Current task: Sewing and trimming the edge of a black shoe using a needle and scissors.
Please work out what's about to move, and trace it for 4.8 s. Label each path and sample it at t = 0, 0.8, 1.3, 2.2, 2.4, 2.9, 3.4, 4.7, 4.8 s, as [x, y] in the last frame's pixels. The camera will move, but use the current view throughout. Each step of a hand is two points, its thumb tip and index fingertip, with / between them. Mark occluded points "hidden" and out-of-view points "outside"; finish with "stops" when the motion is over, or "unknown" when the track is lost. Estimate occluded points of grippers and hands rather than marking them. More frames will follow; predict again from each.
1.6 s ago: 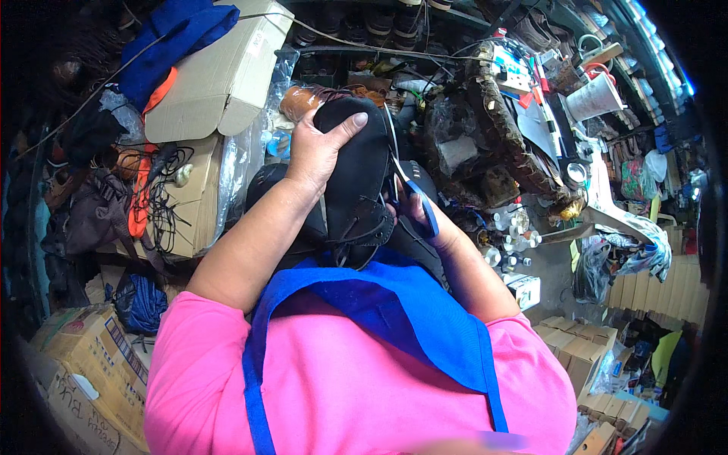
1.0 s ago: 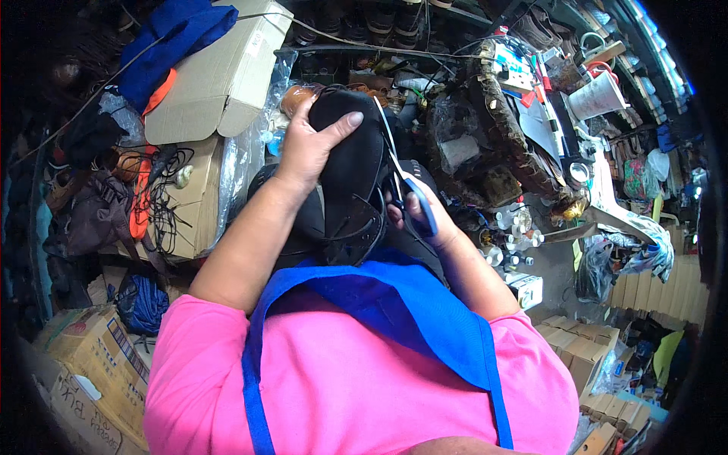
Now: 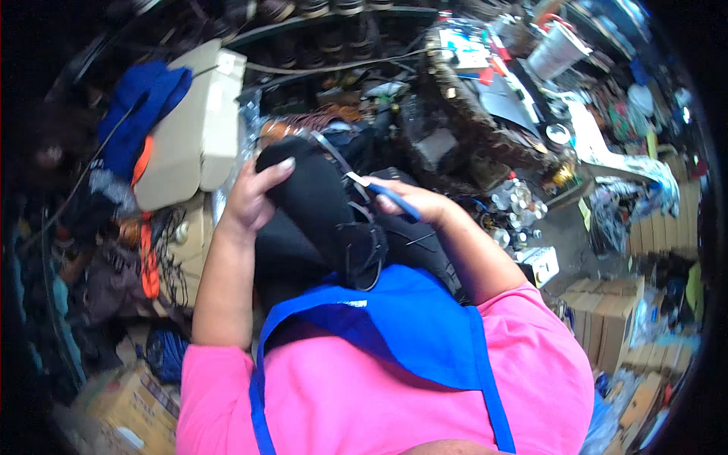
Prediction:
black lace-up shoe: [321, 207] [359, 197] [363, 187] [346, 174] [349, 173] [349, 185] [356, 192] [343, 202] [344, 203]
blue-handled scissors: [366, 184] [521, 110] [519, 117] stops
orange-handled scissors: [552, 24] [552, 24] [552, 24] [544, 24] [560, 21] [552, 20] [519, 110] [521, 115] [521, 116]
left hand: [287, 165]/[296, 148] [329, 155]/[351, 135] [336, 148]/[354, 132] [320, 143]/[332, 126] [322, 142]/[336, 125] [322, 146]/[330, 130] [328, 154]/[342, 130] [310, 166]/[320, 132] [311, 166]/[321, 133]
right hand: [372, 205]/[356, 196] [527, 127]/[533, 127] [551, 83]/[553, 81] [560, 19]/[549, 13] [572, 5]/outside [601, 41]/[591, 24] [537, 146]/[535, 128] [529, 138]/[538, 119] [530, 139]/[539, 121]

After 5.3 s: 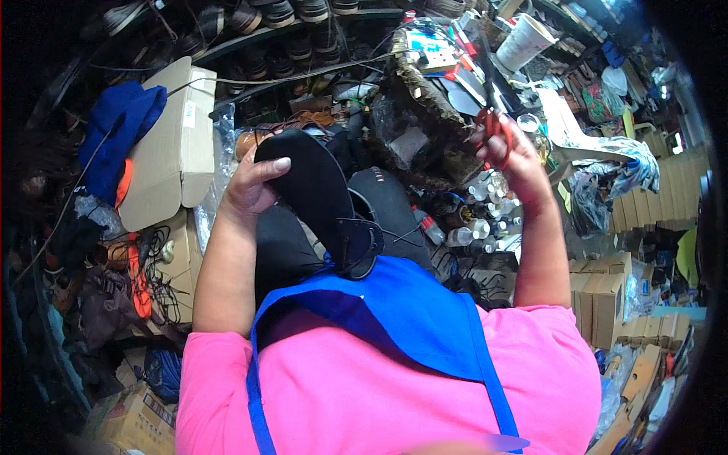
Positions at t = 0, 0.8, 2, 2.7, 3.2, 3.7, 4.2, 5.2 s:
black lace-up shoe: [321, 199] [329, 195] [335, 193] [340, 193] [342, 191] [344, 190] [345, 192] [350, 195]
orange-handled scissors: [491, 109] [374, 189] [378, 189] [381, 189] [385, 188] [389, 184] stops
left hand: [284, 164]/[302, 139] [299, 145]/[310, 134] [310, 145]/[313, 132] [315, 146]/[319, 134] [319, 145]/[322, 134] [323, 145]/[327, 131] [325, 146]/[330, 131] [331, 150]/[339, 137]
right hand: [491, 141]/[484, 121] [410, 219]/[374, 199] [406, 217]/[375, 202] [401, 216]/[377, 199] [399, 210]/[384, 204] [406, 205]/[379, 190] [401, 206]/[387, 203] [412, 202]/[385, 205]

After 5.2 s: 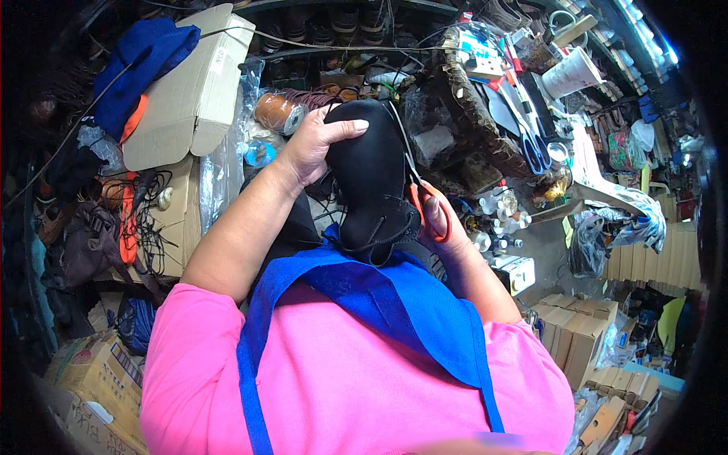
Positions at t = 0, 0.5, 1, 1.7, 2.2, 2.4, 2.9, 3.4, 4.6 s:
orange-handled scissors: [415, 177] [419, 174] [421, 171] [426, 163] [425, 167] [424, 166] [426, 167] [425, 167] [431, 168]
left hand: [362, 127]/[372, 116] [366, 129]/[374, 119] [371, 131]/[377, 120] [377, 127]/[385, 119] [377, 132]/[386, 121] [375, 132]/[386, 122] [376, 133]/[388, 125] [382, 126]/[387, 122] [383, 134]/[390, 123]
right hand: [432, 200]/[401, 196] [435, 190]/[403, 197] [442, 192]/[406, 190] [458, 184]/[407, 181] [458, 190]/[408, 184] [457, 189]/[411, 187] [472, 176]/[411, 200] [470, 191]/[406, 194] [476, 203]/[413, 195]

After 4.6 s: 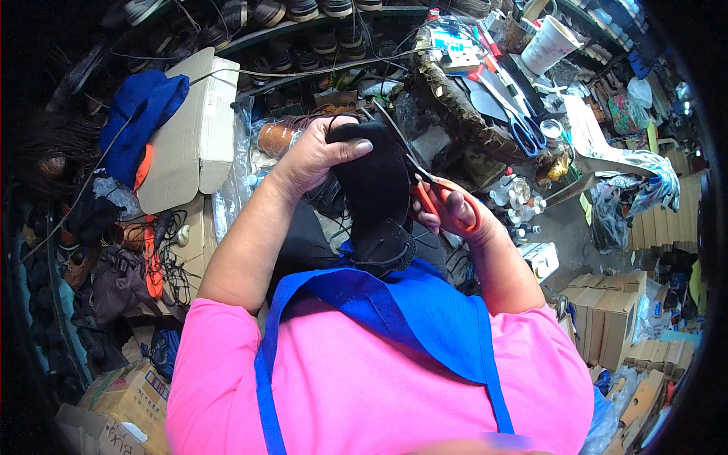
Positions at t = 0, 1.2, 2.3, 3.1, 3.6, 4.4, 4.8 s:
black lace-up shoe: [373, 191] [365, 192] [367, 196] [368, 197] [370, 198] [357, 204] [355, 204]
orange-handled scissors: [419, 172] [415, 190] [413, 192] [414, 191] [417, 190] [415, 197] [413, 195]
left hand: [367, 149]/[373, 137] [364, 174]/[370, 158] [369, 161]/[370, 162] [367, 177]/[375, 161] [374, 177]/[386, 161] [365, 191]/[378, 172] [365, 194]/[374, 176]
right hand: [464, 199]/[409, 201] [443, 218]/[423, 217] [444, 223]/[400, 206] [462, 216]/[412, 222] [456, 223]/[410, 209] [436, 233]/[431, 222] [438, 233]/[430, 222]

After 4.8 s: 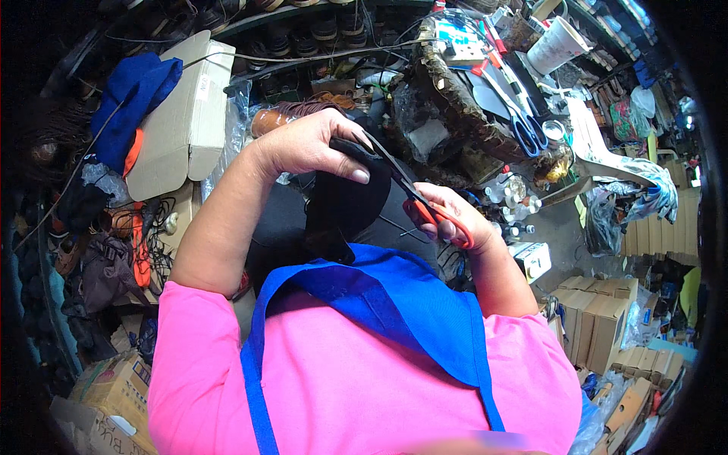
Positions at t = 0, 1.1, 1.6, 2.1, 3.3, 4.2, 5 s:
black lace-up shoe: [347, 196] [335, 155] [339, 168] [350, 177] [358, 179] [346, 189] [343, 188]
orange-handled scissors: [408, 189] [439, 185] [431, 196] [428, 203] [426, 224] stops
left hand: [358, 186]/[369, 168] [339, 168]/[351, 160] [338, 184]/[355, 166] [353, 205]/[357, 172] [351, 204]/[357, 177] [333, 206]/[353, 184] [331, 194]/[352, 183]
right hand: [433, 230]/[424, 217] [445, 232]/[453, 193] [445, 236]/[459, 191] [440, 247]/[446, 197] [434, 270]/[462, 225] [432, 270]/[460, 227] [431, 260]/[459, 226]

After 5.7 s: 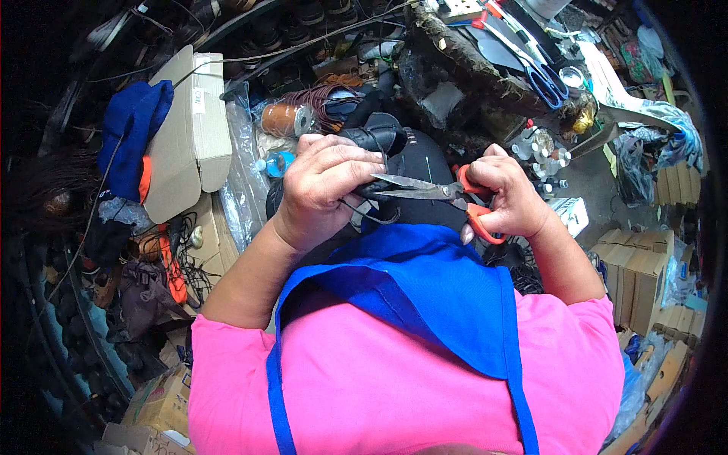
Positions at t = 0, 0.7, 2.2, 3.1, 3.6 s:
black lace-up shoe: [366, 168] [367, 170] [365, 168] [326, 150] [325, 153]
orange-handled scissors: [450, 192] [457, 190] [451, 144] [527, 62] [532, 45]
left hand: [359, 185]/[377, 171] [356, 184]/[378, 165] [316, 141]/[318, 122] [286, 143]/[282, 123] [286, 144]/[280, 128]
right hand: [461, 239]/[479, 193] [466, 232]/[488, 192] [474, 175]/[458, 170] [528, 85]/[527, 80] [537, 52]/[550, 63]

